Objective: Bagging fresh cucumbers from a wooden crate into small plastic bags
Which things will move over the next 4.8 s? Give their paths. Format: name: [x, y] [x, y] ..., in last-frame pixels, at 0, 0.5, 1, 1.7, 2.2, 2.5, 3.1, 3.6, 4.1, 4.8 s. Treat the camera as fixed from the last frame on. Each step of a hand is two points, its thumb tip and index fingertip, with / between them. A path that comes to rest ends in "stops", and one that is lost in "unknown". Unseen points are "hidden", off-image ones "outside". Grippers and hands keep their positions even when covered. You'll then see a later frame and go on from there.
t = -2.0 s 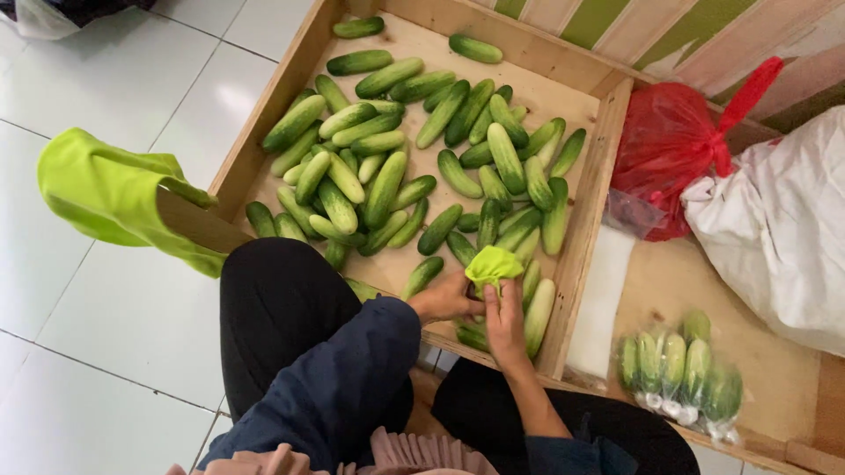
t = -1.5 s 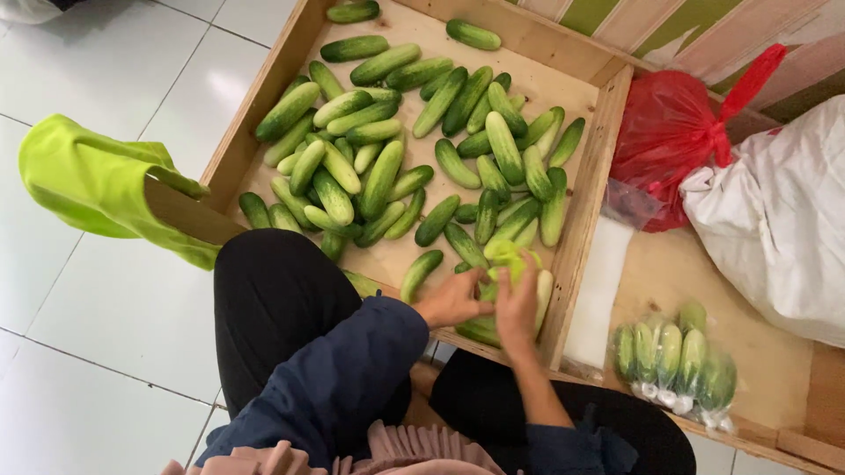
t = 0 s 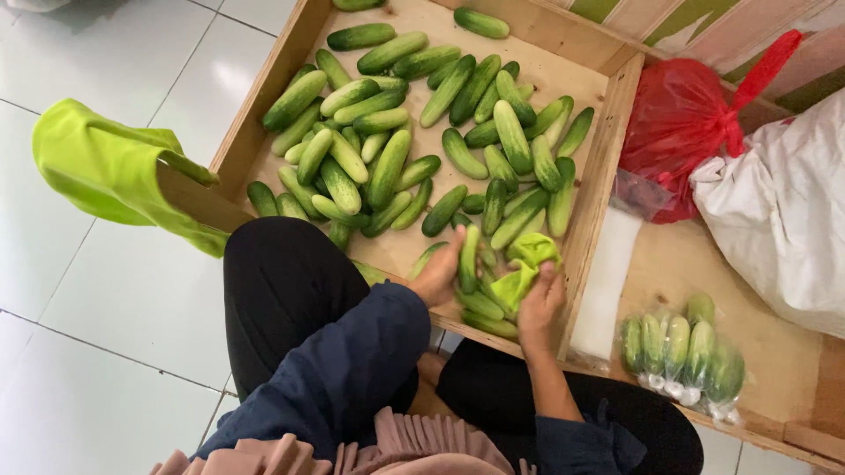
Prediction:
small lime-green wiping cloth: [524, 267] [485, 255] [486, 243] [487, 257] [489, 255] [504, 259] [530, 263] [521, 257] [516, 264] [523, 276]
small green cucumber: [469, 259] [470, 293] [474, 284] hidden hidden hidden [493, 275] [497, 286] [496, 287] [497, 299]
left hand: [463, 226]/[485, 248] [480, 248]/[492, 264] [457, 231]/[495, 251] [482, 260]/[478, 219] [487, 251]/[470, 215] [485, 245]/[488, 210] [503, 285]/[499, 267] [504, 298]/[502, 279] [500, 301]/[502, 278] [505, 310]/[511, 279]
right hand: [553, 267]/[550, 259] [484, 259]/[502, 233] [496, 245]/[499, 232] [481, 263]/[515, 238] [481, 260]/[484, 251] [489, 256]/[496, 250] [551, 252]/[539, 250] [528, 252]/[566, 241] [514, 253]/[534, 240] [523, 255]/[509, 265]

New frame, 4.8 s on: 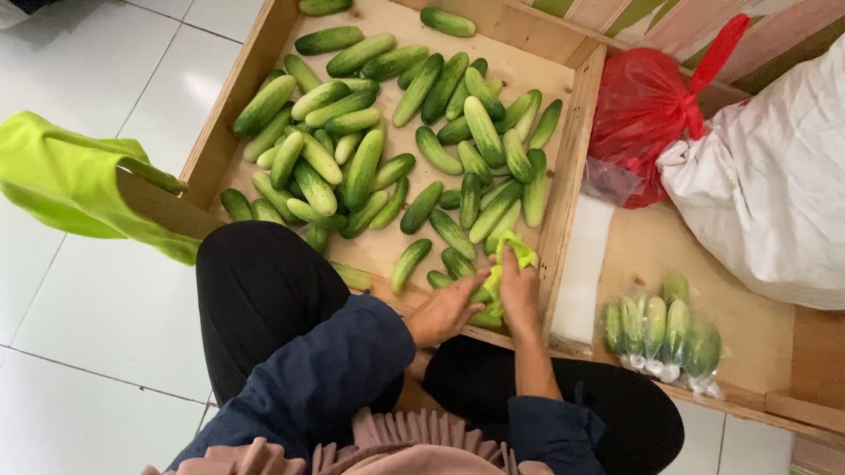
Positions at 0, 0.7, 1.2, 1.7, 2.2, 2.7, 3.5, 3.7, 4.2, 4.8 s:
small lime-green wiping cloth: [504, 269] [491, 282] [514, 290] [543, 283] [527, 261] [501, 272] [463, 288] [489, 266] [491, 247] [519, 264]
small green cucumber: [481, 293] [477, 284] [483, 286] [489, 278] [477, 268] [484, 278] [471, 260] [464, 258] [477, 290] [486, 277]
left hand: [487, 303]/[492, 273] [481, 297]/[484, 272] [493, 292]/[496, 275] [495, 291]/[498, 265] [468, 286]/[468, 263] [474, 296]/[476, 274] [462, 246]/[470, 242] [453, 248]/[465, 244] [477, 278]/[484, 264] [494, 295]/[488, 258]
right hand: [503, 248]/[491, 259] [504, 239]/[502, 255] [514, 270]/[509, 252] [585, 258]/[543, 254] [544, 248]/[540, 277] [512, 254]/[508, 270] [481, 261]/[475, 295] [512, 251]/[503, 278] [502, 240]/[501, 237] [550, 258]/[524, 267]

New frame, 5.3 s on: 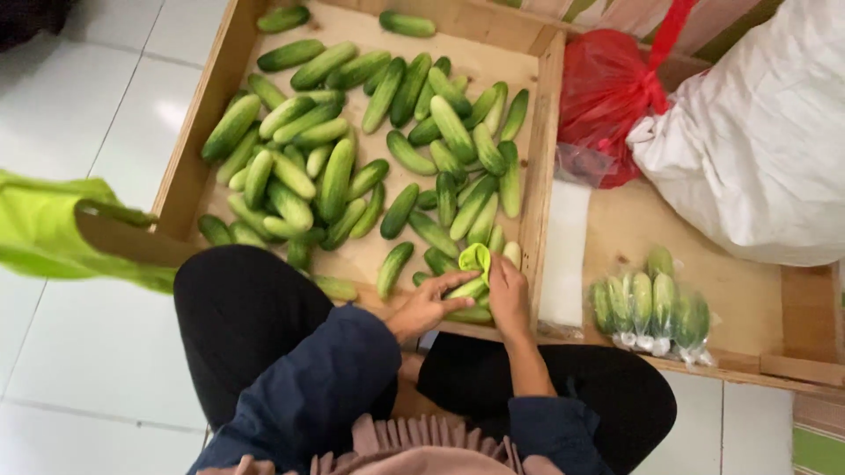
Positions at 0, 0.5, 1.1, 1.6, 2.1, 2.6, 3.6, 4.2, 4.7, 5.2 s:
small lime-green wiping cloth: [477, 261] [506, 267] stops
small green cucumber: [467, 289] [467, 286] [614, 272] [618, 274] [623, 271] [647, 260] [542, 245] [487, 237] [494, 241] [508, 247]
small clear plastic bag: hidden hidden [559, 254] [559, 254] [559, 254] [575, 273] [494, 253] [390, 176] [432, 216] [442, 220]
small clear plastic bag: hidden hidden hidden hidden hidden hidden [493, 261] [469, 290] stops
left hand: [475, 302]/[481, 273] [470, 292]/[464, 259] [566, 268]/[578, 260] [546, 285]/[545, 291] [550, 294]/[551, 281] [579, 278]/[571, 276] [483, 240]/[490, 246] [362, 169]/[373, 170] [399, 188]/[416, 193] [460, 233]/[465, 237]
right hand: [496, 251]/[481, 260] [492, 280]/[476, 260] [620, 284]/[628, 273] [624, 285]/[631, 276] [629, 283]/[632, 277] [650, 275]/[648, 266] [520, 251]/[530, 260] [467, 239]/[476, 250] [472, 239]/[475, 247] [486, 246]/[488, 249]

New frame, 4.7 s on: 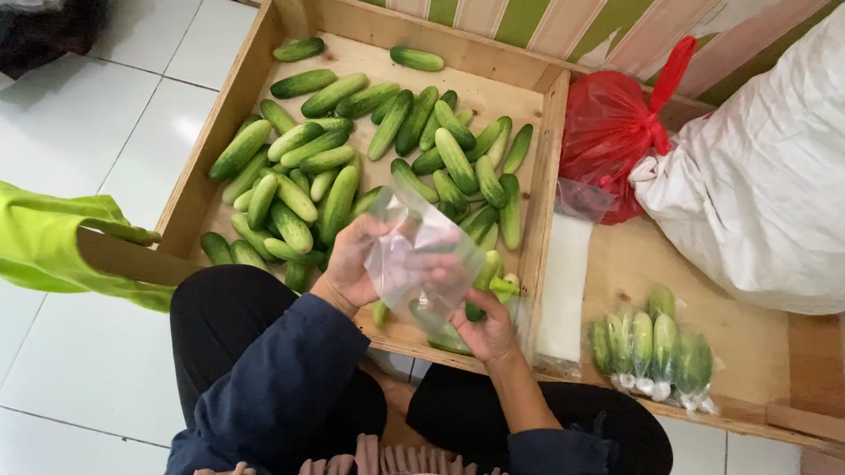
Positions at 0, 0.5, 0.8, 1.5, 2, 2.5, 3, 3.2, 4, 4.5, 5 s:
small green cucumber: [482, 284] [502, 285] [498, 286] [497, 290] [484, 292] [479, 297] [464, 289] [465, 287] [476, 290] [463, 297] [481, 309]
small clear plastic bag: [420, 257] [437, 255] [437, 259] [432, 260] [431, 260] [434, 257] [432, 261] [430, 261] [425, 271] [449, 309] [458, 329]
left hand: [388, 229]/[405, 234] [453, 268]/[458, 273] [444, 258]/[441, 263] [429, 242]/[433, 260] [440, 250]/[440, 265] [454, 265]/[454, 281] [462, 274]/[463, 289] [468, 284]/[467, 295] [485, 310]/[493, 315] [469, 315]/[476, 286] [474, 331]/[484, 315]
right hand: [461, 280]/[463, 288] [479, 282]/[481, 285] [470, 284]/[476, 287] [506, 291]/[489, 285] [489, 295]/[494, 279] [471, 302]/[489, 288] [471, 308]/[491, 267] [470, 310]/[488, 268] [481, 304]/[491, 281] [473, 297]/[474, 283] [530, 271]/[521, 266]

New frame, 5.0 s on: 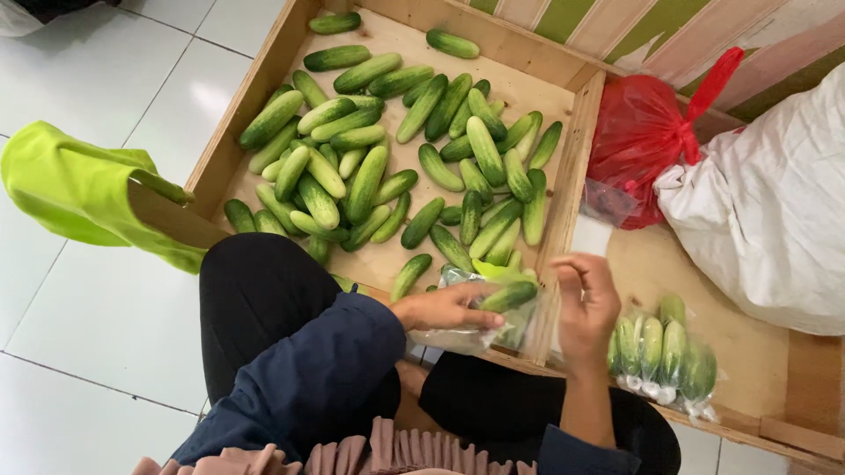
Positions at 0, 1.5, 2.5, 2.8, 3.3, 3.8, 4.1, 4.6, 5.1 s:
small green cucumber: [507, 297] [496, 303] [512, 293] [506, 310] [477, 324] [472, 332] [472, 327] stops
small clear plastic bag: [482, 314] [521, 288] [548, 281] [546, 285] [508, 290] [507, 293] [511, 285] [508, 287] [505, 271]
left hand: [498, 318]/[509, 303] [507, 302]/[504, 291] [496, 317]/[511, 278] [498, 329]/[514, 298] [508, 331]/[518, 310] [506, 343]/[510, 327] [507, 334]/[511, 317] [516, 311]/[520, 315] [499, 293]/[511, 297]
right hand: [564, 262]/[554, 257] [508, 279]/[511, 272] [535, 264]/[540, 272] [568, 251]/[568, 256] [544, 241]/[544, 245] [510, 266]/[516, 267] [508, 274]/[515, 283] [509, 254]/[521, 258] [492, 273]/[499, 279]

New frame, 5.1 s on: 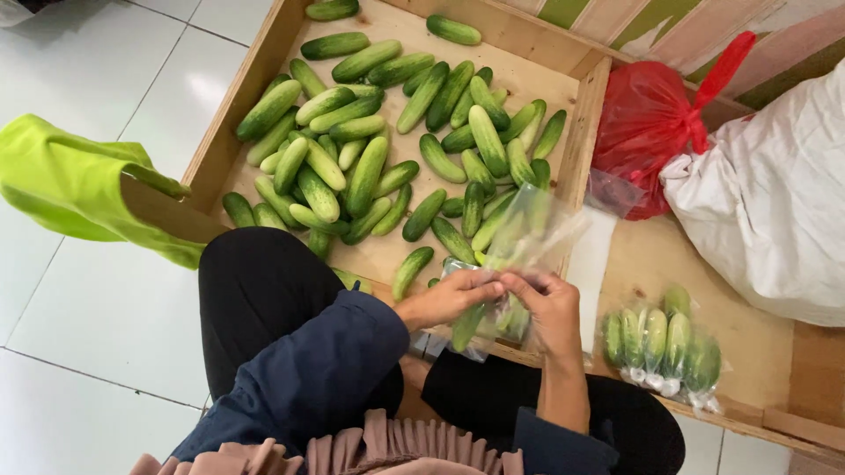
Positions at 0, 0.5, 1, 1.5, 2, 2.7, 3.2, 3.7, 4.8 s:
small green cucumber: [469, 323] [461, 342] [456, 348] [443, 332] [451, 321] [464, 313] [451, 322] hidden hidden
small clear plastic bag: [508, 268] [503, 299] [497, 314] [496, 297] [504, 288] [513, 274] [511, 291] [510, 268] [512, 270]
left hand: [503, 290]/[515, 294] [508, 319]/[508, 328] [509, 334]/[503, 343] [506, 304]/[494, 319] [507, 291]/[499, 305] [511, 286]/[503, 300] [509, 293]/[496, 315] [498, 280]/[490, 290] [494, 291]/[485, 282]
right hand: [495, 271]/[502, 276] [540, 259]/[543, 258] [524, 256]/[534, 262] [604, 235]/[601, 223] [539, 258]/[544, 261] [514, 257]/[524, 262] [554, 275]/[560, 248] [613, 249]/[601, 241] [558, 258]/[563, 254]

